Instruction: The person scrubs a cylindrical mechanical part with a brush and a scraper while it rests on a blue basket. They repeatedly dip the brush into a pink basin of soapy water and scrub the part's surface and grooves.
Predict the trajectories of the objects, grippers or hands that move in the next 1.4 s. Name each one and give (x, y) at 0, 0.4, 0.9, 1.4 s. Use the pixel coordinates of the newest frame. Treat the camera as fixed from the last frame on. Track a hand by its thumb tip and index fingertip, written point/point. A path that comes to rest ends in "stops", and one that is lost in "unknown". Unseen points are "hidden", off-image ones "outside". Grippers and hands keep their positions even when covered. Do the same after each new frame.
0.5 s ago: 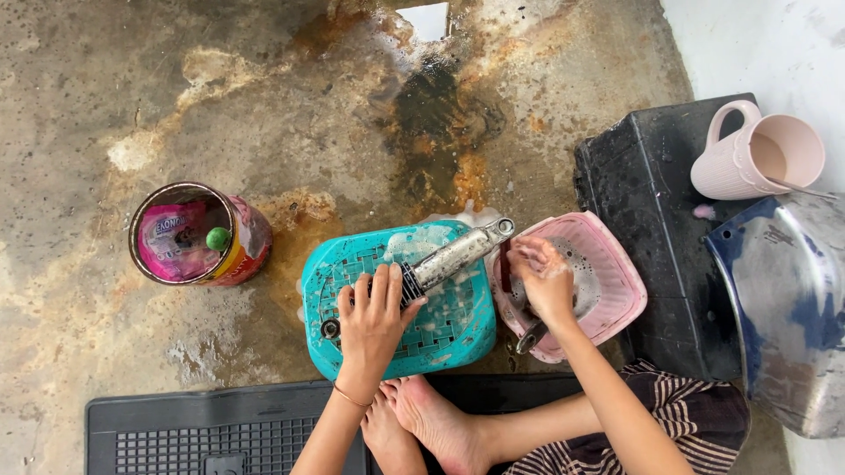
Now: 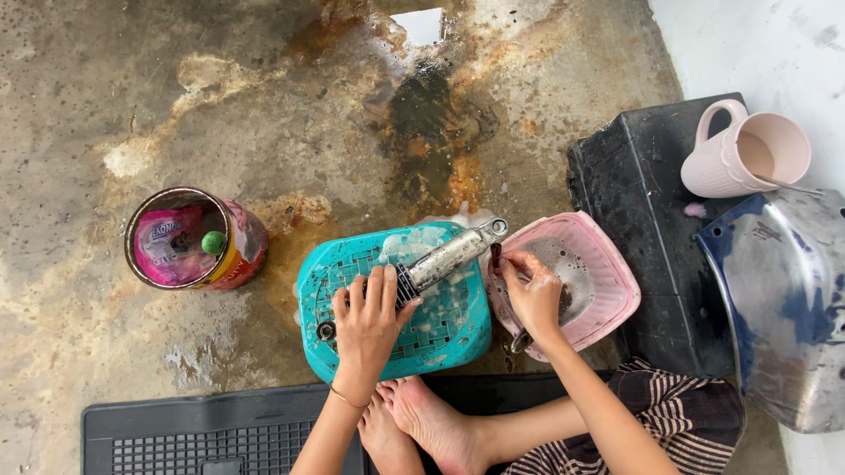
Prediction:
dark red abrasive scrubbing pad: (496, 260) (505, 255) (530, 239) (445, 267)
left hand: (423, 298)/(388, 269) (422, 298)/(388, 270) (420, 295)/(411, 265) (447, 286)/(450, 261)
right hand: (500, 263)/(503, 261) (497, 254)/(502, 249) (526, 242)/(536, 235) (451, 275)/(449, 262)

